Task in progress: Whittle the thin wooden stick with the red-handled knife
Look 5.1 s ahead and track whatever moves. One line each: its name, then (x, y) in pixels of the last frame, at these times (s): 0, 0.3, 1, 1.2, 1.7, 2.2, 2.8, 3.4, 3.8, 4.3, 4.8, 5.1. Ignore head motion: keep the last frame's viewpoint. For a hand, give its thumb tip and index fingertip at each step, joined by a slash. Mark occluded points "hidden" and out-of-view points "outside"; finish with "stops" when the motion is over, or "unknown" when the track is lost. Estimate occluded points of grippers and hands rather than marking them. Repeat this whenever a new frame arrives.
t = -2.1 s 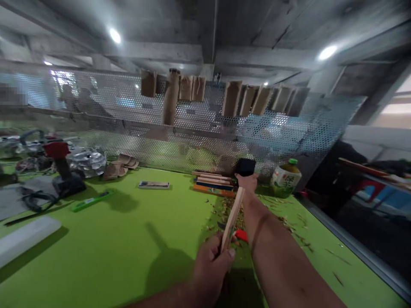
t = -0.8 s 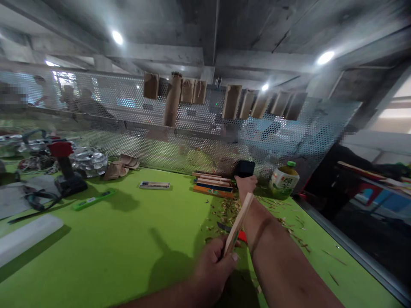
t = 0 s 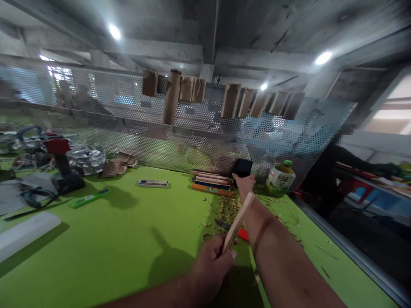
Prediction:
thin wooden stick: (236, 226) (238, 228) (239, 228) (239, 230) (241, 235) (240, 234) (243, 237) (246, 240) stops
left hand: (235, 254)/(237, 247) (237, 256)/(239, 248) (237, 257)/(240, 250) (236, 257)/(240, 250) (237, 260)/(240, 253) (238, 261)/(240, 254) (239, 264)/(241, 258) (240, 269)/(241, 265) stops
right hand: (234, 175)/(252, 175) (233, 174)/(251, 173) (235, 174)/(250, 171) (234, 173)/(252, 172) (250, 183)/(243, 178) unknown

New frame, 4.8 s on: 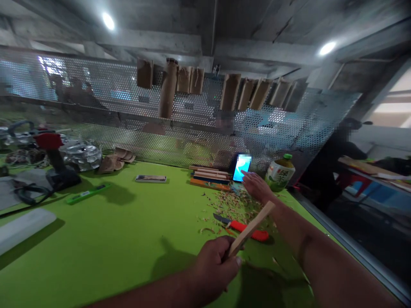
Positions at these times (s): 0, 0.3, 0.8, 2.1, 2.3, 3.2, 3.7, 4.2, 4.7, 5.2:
thin wooden stick: (245, 234) (245, 235) (245, 234) (201, 198) (195, 194) (220, 228) (211, 212) (214, 214) (227, 235) (211, 217)
red-handled knife: (241, 228) (241, 228) (241, 228) (251, 235) (253, 237) outside (256, 294) (260, 288) hidden (281, 302)
left hand: (239, 263)/(239, 261) (238, 263)/(239, 261) (238, 263)/(240, 260) (204, 208)/(209, 205) (197, 202)/(201, 202) (222, 236)/(217, 242) (213, 229)/(213, 222) (216, 225)/(214, 229) (231, 248)/(222, 254) (212, 222)/(214, 228)
right hand: (242, 182)/(242, 182) (243, 183)/(242, 182) (254, 170)/(253, 167) unknown

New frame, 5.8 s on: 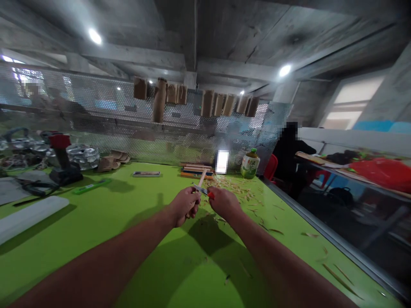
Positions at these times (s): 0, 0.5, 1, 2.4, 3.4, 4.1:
thin wooden stick: (199, 187) (215, 196) (199, 190) (200, 195) (206, 196) (198, 187)
red-handled knife: (210, 194) (234, 183) (212, 194) (225, 185) (221, 184) (211, 193)
left hand: (201, 196)/(201, 195) (212, 207)/(214, 202) (203, 198)/(202, 192) (203, 197)/(205, 201) (212, 205)/(215, 202) (203, 198)/(204, 195)
right hand: (212, 198)/(210, 196) (234, 185)/(232, 186) (213, 196)/(210, 197) (222, 185)/(223, 189) (226, 188)/(223, 189) (212, 194)/(211, 196)

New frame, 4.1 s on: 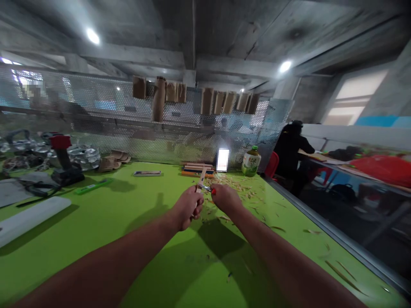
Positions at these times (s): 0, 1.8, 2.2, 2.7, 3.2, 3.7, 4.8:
thin wooden stick: (200, 186) (218, 195) (202, 189) (208, 194) (202, 188) (207, 195) (206, 191)
red-handled knife: (213, 191) (241, 181) (214, 188) (224, 183) (221, 184) (225, 181) (228, 183)
left hand: (204, 196)/(205, 193) (220, 209)/(219, 199) (208, 200)/(210, 193) (213, 206)/(214, 197) (205, 193)/(208, 186) (213, 201)/(212, 190) (210, 197)/(212, 188)
right hand: (214, 192)/(212, 194) (240, 182)/(238, 183) (214, 190)/(213, 191) (225, 183)/(223, 184) (221, 184)/(219, 184) (227, 182)/(225, 184) (219, 175)/(218, 183)

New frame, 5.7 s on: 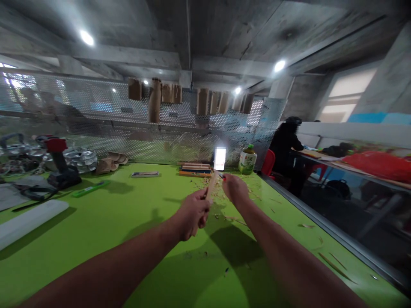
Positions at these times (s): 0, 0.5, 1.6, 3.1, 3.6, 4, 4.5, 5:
thin wooden stick: (209, 193) (198, 190) (207, 186) (215, 188) (210, 192) (209, 195) (201, 185) (193, 168)
red-handled knife: (224, 179) (210, 188) (228, 181) (230, 183) (226, 186) (222, 190) (223, 185) (217, 187)
left hand: (213, 203)/(215, 192) (204, 195)/(203, 185) (210, 193)/(214, 189) (209, 198)/(213, 201) (207, 196)/(207, 197) (207, 197)/(209, 193) (194, 185)/(197, 183) (193, 178)/(195, 186)
right hand: (226, 180)/(223, 181) (210, 188)/(207, 189) (222, 177)/(214, 175) (218, 190)/(217, 182) (212, 198)/(213, 189) (207, 200)/(209, 193) (213, 189)/(207, 185) (206, 185)/(211, 183)

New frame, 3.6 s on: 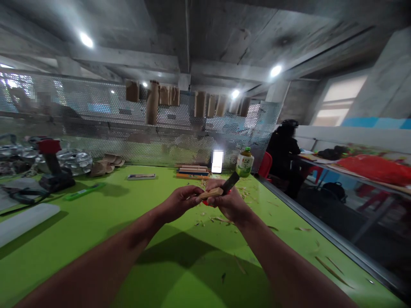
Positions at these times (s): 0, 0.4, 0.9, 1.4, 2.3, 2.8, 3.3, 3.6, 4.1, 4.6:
thin wooden stick: (207, 195) (205, 198) (198, 188) (189, 171) (193, 187) (196, 187) (223, 210) (198, 191) (196, 190) (228, 219)
red-handled knife: (222, 190) (218, 194) (220, 189) (214, 191) (205, 194) (206, 190) (210, 189) (212, 189) (206, 191) (214, 187)
left hand: (204, 200)/(204, 200) (203, 200)/(206, 196) (191, 188)/(194, 186) (190, 181)/(192, 189) (197, 195)/(196, 197) (199, 197)/(200, 198) (223, 223)/(225, 221) (201, 201)/(203, 201) (202, 200)/(203, 199) (228, 228)/(230, 224)
right hand: (208, 202)/(209, 193) (203, 204)/(206, 197) (210, 192)/(204, 188) (202, 188)/(208, 186) (206, 194)/(204, 196) (208, 190)/(207, 193) unknown

